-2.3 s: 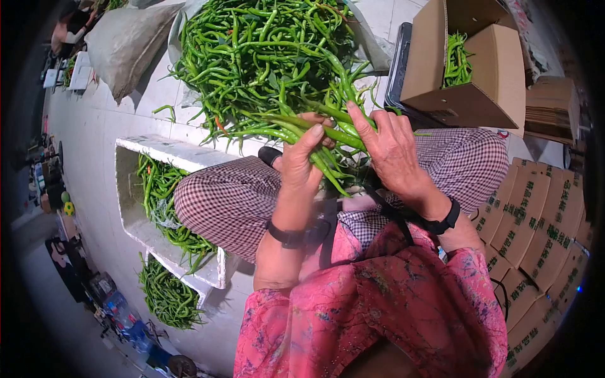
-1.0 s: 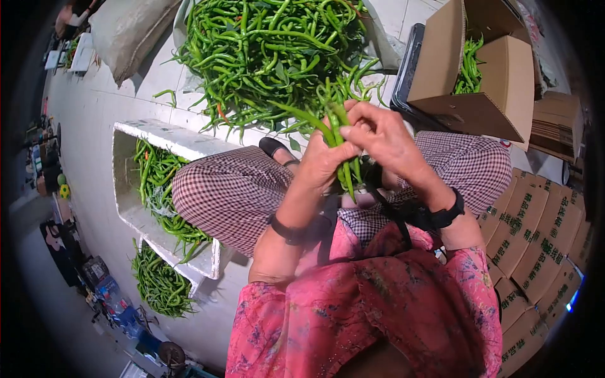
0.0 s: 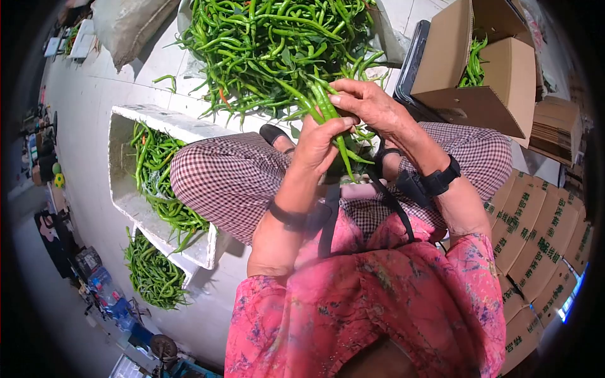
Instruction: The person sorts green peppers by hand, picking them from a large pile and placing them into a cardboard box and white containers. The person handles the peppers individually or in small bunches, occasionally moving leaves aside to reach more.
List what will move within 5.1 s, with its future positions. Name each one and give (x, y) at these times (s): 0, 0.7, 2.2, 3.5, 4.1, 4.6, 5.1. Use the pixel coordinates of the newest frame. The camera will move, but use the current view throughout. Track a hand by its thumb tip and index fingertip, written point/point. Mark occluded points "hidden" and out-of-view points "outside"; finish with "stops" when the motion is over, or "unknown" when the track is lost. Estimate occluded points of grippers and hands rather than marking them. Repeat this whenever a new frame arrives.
small bunch of green peppers: (329, 115) (340, 132) (389, 102) (374, 115) (403, 103) (392, 91) (379, 127)
left hand: (349, 119)/(345, 99) (313, 98)/(324, 88) (345, 148)/(347, 127) (363, 113)/(357, 106) (387, 154)/(385, 151) (374, 127)/(369, 126) (371, 143)/(364, 136)
right hand: (331, 99)/(323, 97) (402, 71)/(386, 75) (395, 95)/(373, 93) (367, 139)/(373, 109) (405, 113)/(381, 88) (383, 107)/(369, 84) (372, 134)/(361, 126)

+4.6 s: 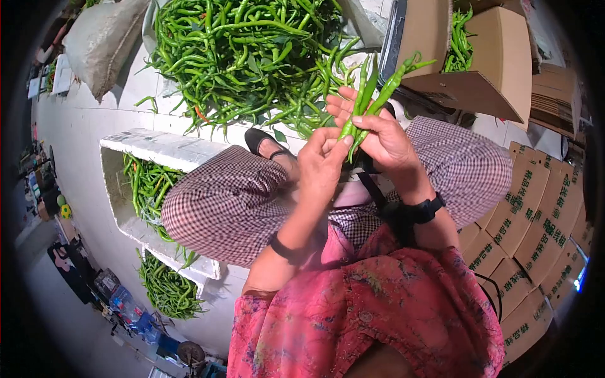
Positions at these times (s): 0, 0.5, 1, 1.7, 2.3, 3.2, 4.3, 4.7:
small bunch of green peppers: (369, 96) (358, 138) (518, 77) hidden hidden hidden hidden hidden
handful of long green peppers: hidden hidden hidden (326, 117) (329, 123) (334, 133) (314, 165) (322, 162)
left hand: (352, 141)/(346, 138) (352, 155)/(343, 147) (131, 256)/(136, 213) (280, 102)/(278, 98) (307, 116)/(292, 115) (325, 113)/(329, 111) (316, 162)/(319, 141) (328, 162)/(328, 139)
right hand: (359, 119)/(342, 91) (349, 151)/(338, 139) (527, 58)/(509, 41) (338, 68)/(338, 66) (340, 111)/(346, 103) (331, 125)/(322, 117) (376, 142)/(343, 138) (358, 146)/(338, 133)

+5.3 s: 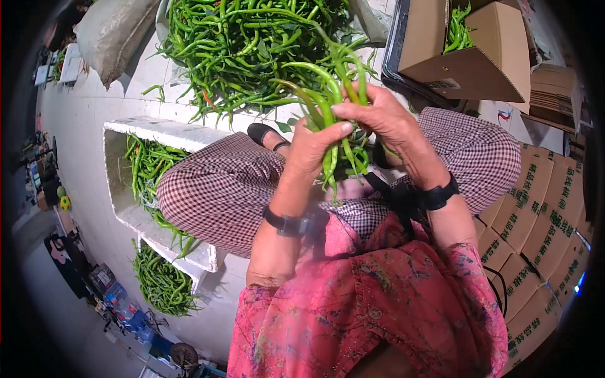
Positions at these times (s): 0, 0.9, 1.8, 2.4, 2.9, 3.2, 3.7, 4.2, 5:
handful of long green peppers: (331, 113) (322, 133) (301, 136) (320, 136) (326, 124) (337, 121) (188, 131) (183, 163) (283, 147)
left hand: (347, 125)/(343, 109) (306, 104)/(316, 97) (292, 107)/(299, 102) (301, 106)/(311, 104) (327, 109)/(328, 102) (321, 109)/(325, 107) (288, 114)/(297, 105) (295, 114)/(302, 109) (252, 114)/(266, 98)
right hand: (339, 105)/(337, 99) (345, 144)/(338, 131) (311, 105)/(322, 108) (349, 126)/(338, 123) (328, 143)/(320, 112) (344, 108)/(348, 105) (159, 192)/(178, 175) (173, 207)/(178, 191) (304, 89)/(312, 91)

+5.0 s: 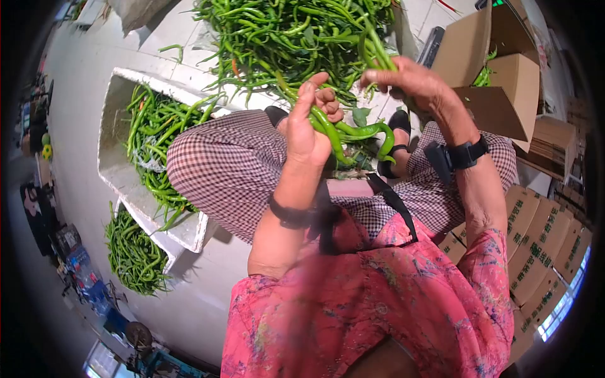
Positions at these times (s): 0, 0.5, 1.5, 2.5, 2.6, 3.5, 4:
handful of long green peppers: (331, 125) (364, 129) (408, 101) (398, 93) (382, 94) (375, 119) (379, 133)
left hand: (307, 85)/(323, 76) (328, 87)/(341, 72) (391, 131)/(402, 115) (400, 145)/(369, 105) (410, 120)/(384, 103) (370, 101)/(373, 82) (389, 104)/(395, 98)
right hand: (367, 77)/(365, 82) (371, 130)/(361, 130) (402, 101)/(387, 92) (386, 111)/(380, 91) (377, 122)/(383, 97) (415, 125)/(393, 127) (398, 161)/(386, 151)

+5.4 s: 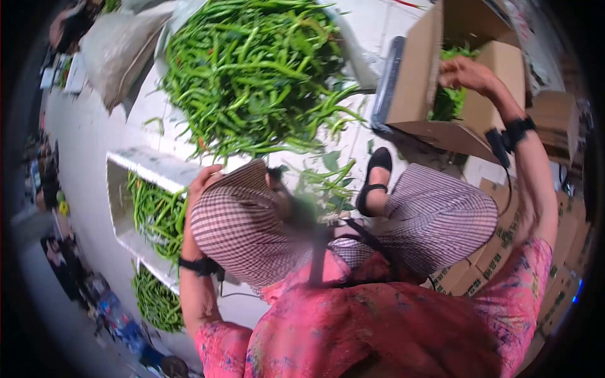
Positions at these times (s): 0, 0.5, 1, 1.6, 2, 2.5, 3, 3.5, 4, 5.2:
long green pepper: hidden hidden (277, 150) (272, 159) (272, 159) (279, 158) (262, 161) (267, 159) (264, 166) (170, 269)
few long green peppers: hidden hidden hidden hidden hidden hidden (313, 183) (322, 197) (335, 182) (309, 156)
left hand: (220, 178)/(223, 169) (261, 180)/(259, 170) (267, 158)/(270, 149) (260, 170)/(259, 166) (272, 170)/(272, 169) (274, 169)/(274, 167) (264, 175)/(267, 174) (245, 192)/(249, 191) (238, 203)/(242, 200) (161, 273)/(164, 240)
right hand: (442, 88)/(432, 76) (372, 162)/(373, 158) (342, 117)/(336, 103) (351, 128)/(350, 128) (335, 183)/(335, 176) (337, 147)/(344, 144) (316, 188)/(320, 186) (330, 206)/(327, 204) (348, 183)/(344, 177) (306, 154)/(297, 161)

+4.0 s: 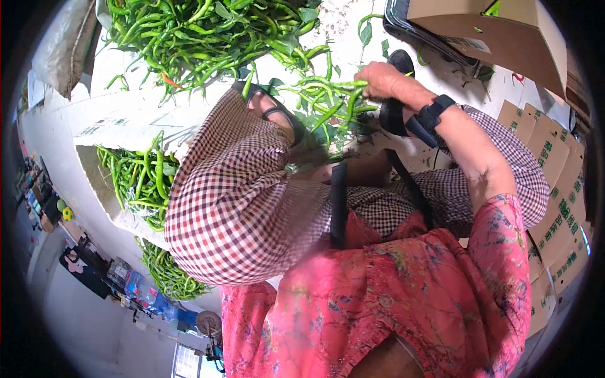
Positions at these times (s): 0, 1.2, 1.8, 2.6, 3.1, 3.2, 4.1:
long green pepper: (249, 83) (131, 308) (198, 139) hidden hidden hidden hidden
few long green peppers: (348, 93) (328, 38) (302, 91) hidden hidden hidden hidden
large bunch of green peppers: hidden hidden hidden (211, 9) (211, 9) (211, 9) (201, 20)
left hand: (222, 141)/(228, 136) (124, 316)/(106, 265) (277, 226)/(250, 148) (129, 127)/(131, 107) (150, 30)/(163, 30) (158, 26)/(169, 25) (136, 33)/(143, 23)
right hand: (365, 93)/(359, 85) (324, 32)/(302, 53) (329, 164)/(279, 144) unknown

